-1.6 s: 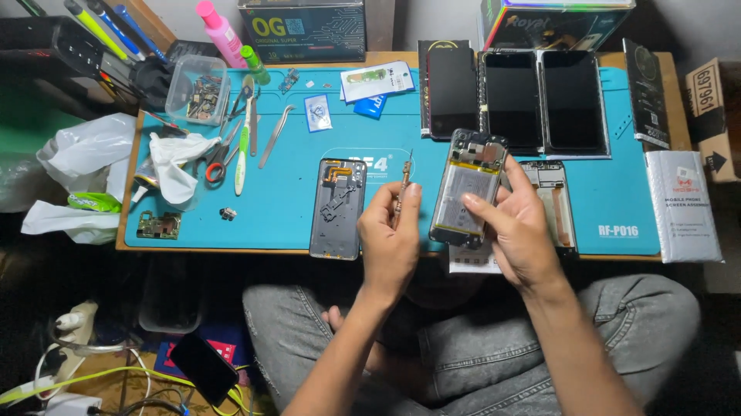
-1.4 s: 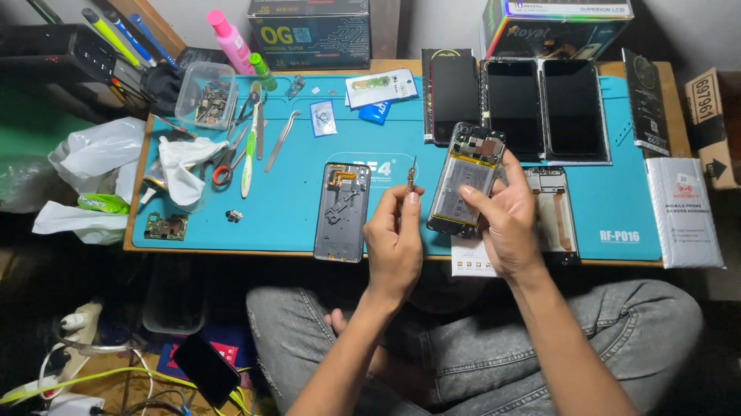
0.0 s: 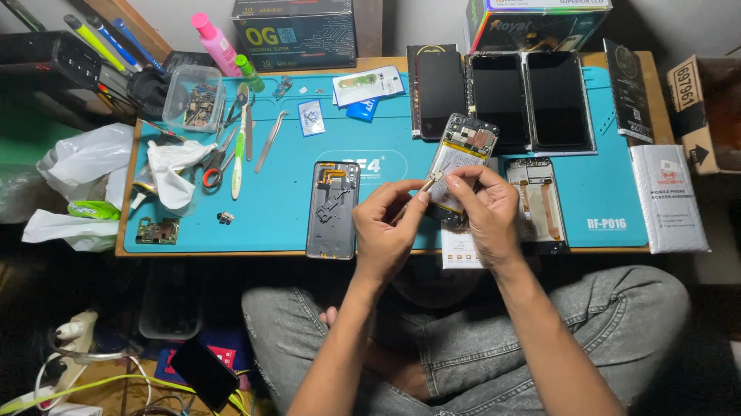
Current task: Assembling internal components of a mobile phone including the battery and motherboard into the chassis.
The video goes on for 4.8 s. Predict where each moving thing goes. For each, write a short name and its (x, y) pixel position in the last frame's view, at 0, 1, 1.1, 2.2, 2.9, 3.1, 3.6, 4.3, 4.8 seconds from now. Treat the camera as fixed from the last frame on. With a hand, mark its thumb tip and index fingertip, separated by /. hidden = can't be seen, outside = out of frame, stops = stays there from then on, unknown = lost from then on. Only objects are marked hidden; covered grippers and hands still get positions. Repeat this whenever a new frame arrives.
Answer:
small metal precision screwdriver: (424, 191) (422, 202) (423, 201) (445, 175) (436, 184) (435, 192) (439, 196) (439, 198) (432, 172)
left hand: (426, 195)/(429, 187) (429, 203)/(431, 196) (430, 203)/(431, 195) (445, 179)/(450, 169) (435, 189)/(440, 175) (436, 200)/(440, 187) (435, 206)/(441, 193) (437, 206)/(441, 194) (429, 179)/(433, 166)
right hand: (446, 179)/(446, 178) (453, 178)/(452, 172) (451, 177)/(450, 171) (463, 177)/(478, 134) (474, 170)/(516, 112) (479, 168)/(471, 154) (478, 169)/(468, 166) (478, 173)/(468, 169) (465, 181)/(486, 133)

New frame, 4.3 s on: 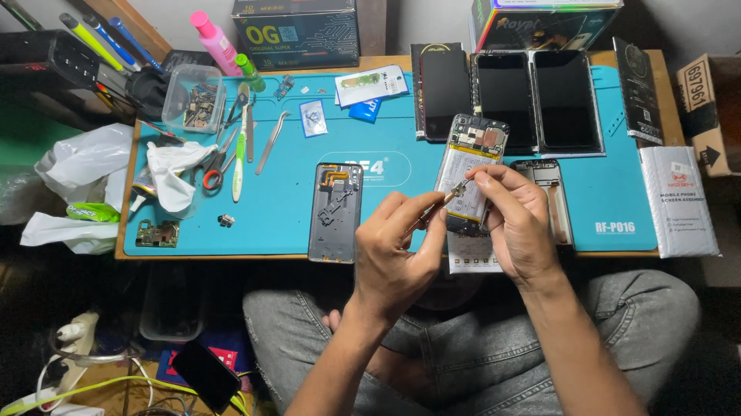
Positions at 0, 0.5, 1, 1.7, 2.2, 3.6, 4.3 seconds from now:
small metal precision screwdriver: (445, 201) (438, 176) (435, 174) (437, 171) (430, 179) (432, 199) (435, 203)
left hand: (442, 210)/(447, 197) (435, 183)/(438, 170) (431, 180)/(435, 166) (429, 170)/(439, 167) (448, 175)/(431, 155) (431, 205)/(437, 202) (433, 209)/(441, 206)
right hand: (484, 175)/(474, 170) (470, 183)/(493, 134) (464, 185)/(481, 138) (464, 187)/(480, 141) (465, 186)/(476, 142) (456, 183)/(453, 179) (474, 175)/(467, 177)

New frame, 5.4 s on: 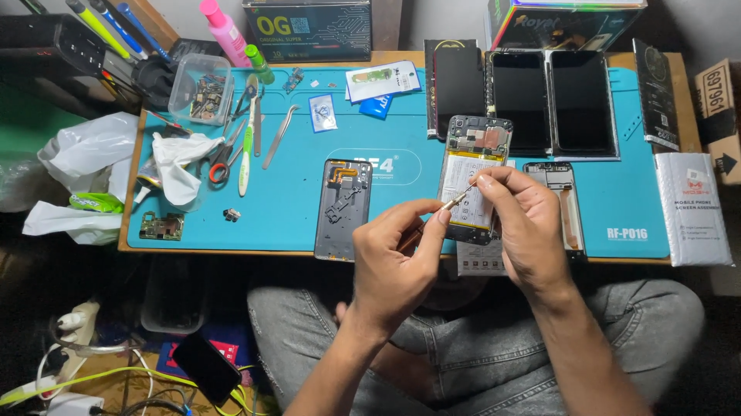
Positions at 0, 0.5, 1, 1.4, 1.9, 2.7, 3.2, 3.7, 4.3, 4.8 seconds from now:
open phone chassis with battery and motherboard: (474, 178) (476, 179) (474, 173) (479, 168) (484, 165) (498, 178) (492, 180) stops
small metal precision screwdriver: (446, 208) (447, 194) (458, 179) (457, 182) (461, 179) (473, 183) (481, 194) (474, 200) (472, 204) (470, 205)
left hand: (443, 211)/(450, 209) (446, 193)/(454, 186) (456, 180)/(467, 167) (462, 182)/(467, 160) (475, 179)/(473, 156) (471, 195)/(476, 184) (477, 205)/(480, 193) (468, 212)/(475, 203) (466, 214)/(472, 207) (465, 213)/(469, 205)
right hand: (484, 179)/(476, 181) (476, 191)/(505, 130) (477, 191)/(497, 134) (484, 186)/(494, 137) (489, 183)/(497, 136) (495, 195)/(497, 158) (498, 194)/(485, 185) (508, 189)/(494, 178) stops

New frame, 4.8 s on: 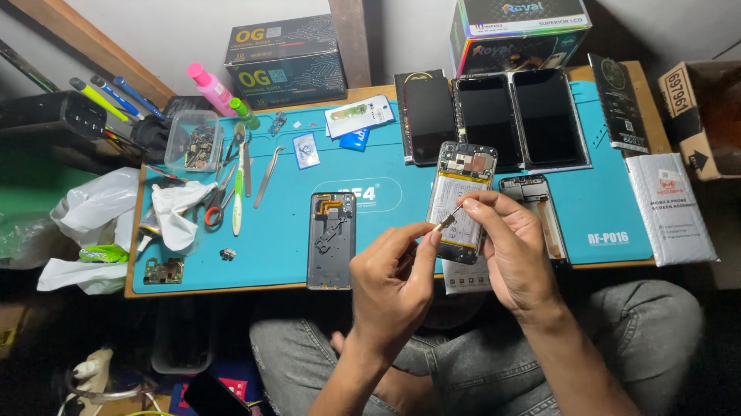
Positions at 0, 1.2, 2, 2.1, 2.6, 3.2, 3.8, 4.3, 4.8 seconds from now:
open phone chassis with battery and motherboard: (461, 202) (459, 207) (455, 203) (454, 203) (454, 204) (445, 195) (432, 195) (430, 198) (427, 201)
small metal precision screwdriver: (438, 230) (425, 227) (398, 205) (403, 199) (403, 198) (394, 198) (421, 207) stops
left hand: (434, 238)/(437, 230) (422, 240)/(425, 226) (405, 207)/(401, 187) (393, 203)/(408, 198) (399, 204)/(405, 197) (389, 200)/(401, 195) (424, 218)/(423, 204) stops
right hand: (476, 210)/(464, 200) (458, 224)/(470, 162) (457, 221)/(465, 175) (458, 221)/(464, 177) (458, 221)/(463, 178) (447, 211)/(465, 140) (438, 210)/(429, 201) stops

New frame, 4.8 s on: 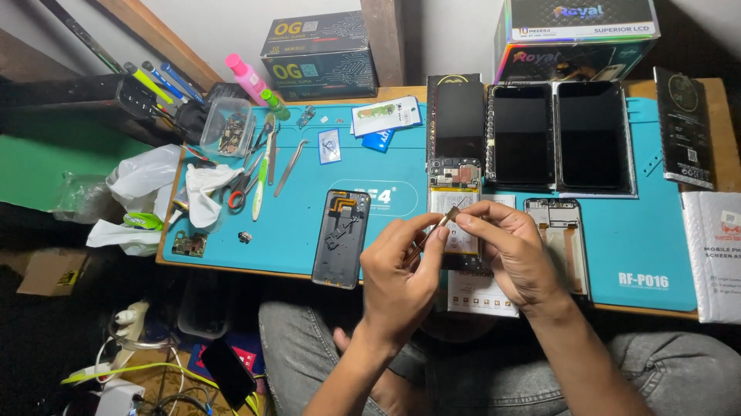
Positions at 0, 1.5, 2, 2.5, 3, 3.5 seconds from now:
open phone chassis with battery and motherboard: (455, 213) (464, 207) (477, 199) stops
small metal precision screwdriver: (440, 226) (442, 232) (420, 201) stops
left hand: (445, 229)/(446, 217) (441, 243)/(448, 231) (414, 207)/(425, 192) (415, 203)/(424, 188) (410, 203)/(423, 198) (412, 205)/(423, 203)
right hand: (460, 220)/(455, 214) (472, 225)/(465, 174) (477, 220)/(497, 170) (473, 219)/(488, 174) (475, 218)/(486, 179) (474, 222)/(483, 182)

